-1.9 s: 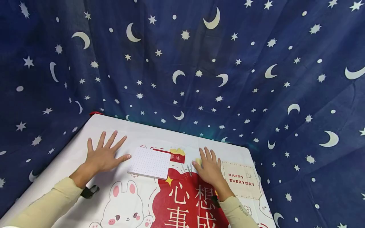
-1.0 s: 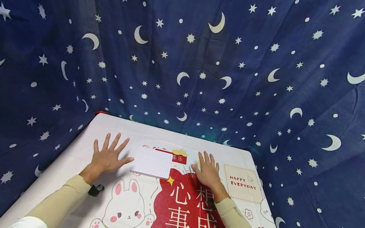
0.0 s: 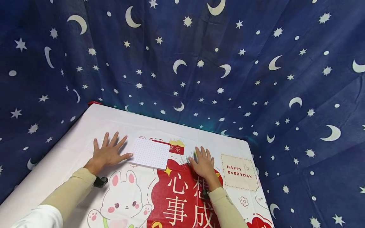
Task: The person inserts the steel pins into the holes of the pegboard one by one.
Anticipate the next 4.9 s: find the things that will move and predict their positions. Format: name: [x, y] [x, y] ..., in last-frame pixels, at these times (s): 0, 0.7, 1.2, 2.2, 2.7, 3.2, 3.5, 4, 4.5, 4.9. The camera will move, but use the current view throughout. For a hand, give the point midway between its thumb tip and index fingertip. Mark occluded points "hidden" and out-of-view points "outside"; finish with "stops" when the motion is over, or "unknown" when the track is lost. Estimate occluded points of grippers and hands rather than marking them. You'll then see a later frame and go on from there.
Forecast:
thin steel pin: hidden hidden hidden hidden [191, 157] [192, 156] [190, 149] [182, 146] [171, 144] [160, 142]
right hand: [194, 154] [196, 154] [194, 152] [193, 156] [192, 156] [194, 156] [191, 151] [183, 147] [173, 144] [161, 143]

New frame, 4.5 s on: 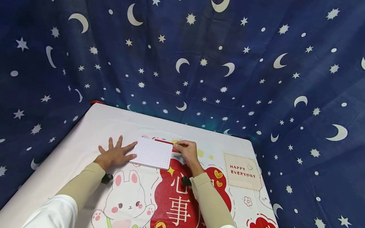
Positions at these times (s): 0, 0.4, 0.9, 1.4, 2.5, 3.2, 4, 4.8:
thin steel pin: [173, 144] [163, 142] [155, 138] [151, 137] [145, 135] [142, 136] stops
right hand: [176, 144] [164, 142] [157, 140] [152, 138] [146, 135] [144, 137] stops

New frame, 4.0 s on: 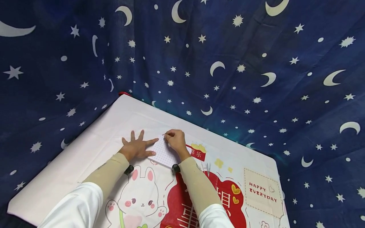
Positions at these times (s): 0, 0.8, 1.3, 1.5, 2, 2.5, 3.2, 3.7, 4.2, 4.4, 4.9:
right hand: [165, 135] [165, 136] [164, 138] [164, 139] [164, 139] [163, 138] [163, 138] [177, 138] [212, 157] [215, 164] [211, 166]

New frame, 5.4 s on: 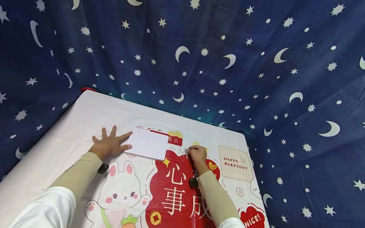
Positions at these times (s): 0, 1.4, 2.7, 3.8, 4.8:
thin steel pin: [186, 151] [185, 152] [185, 147] [162, 133] [148, 130]
right hand: [189, 149] [186, 152] [185, 146] [164, 134] [149, 130]

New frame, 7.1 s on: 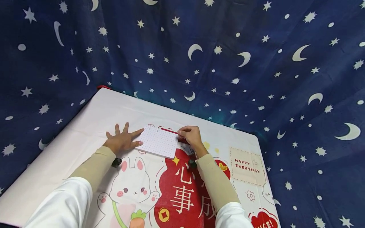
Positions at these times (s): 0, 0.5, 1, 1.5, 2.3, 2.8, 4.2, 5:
thin steel pin: hidden [193, 150] [193, 151] [193, 152] [193, 153] [192, 146] [165, 131] [166, 131]
right hand: [179, 131] [195, 148] [194, 151] [195, 151] [194, 154] [194, 147] [166, 131] [166, 132]

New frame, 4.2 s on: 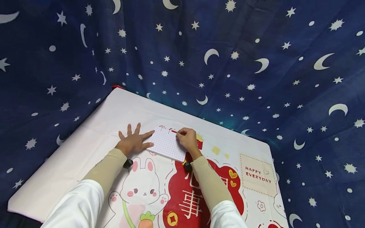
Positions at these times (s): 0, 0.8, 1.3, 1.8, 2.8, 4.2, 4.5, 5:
thin steel pin: hidden hidden hidden [203, 157] [207, 155] [188, 135] stops
right hand: [177, 134] [177, 134] [204, 146] [204, 157] [208, 156] [188, 133] stops

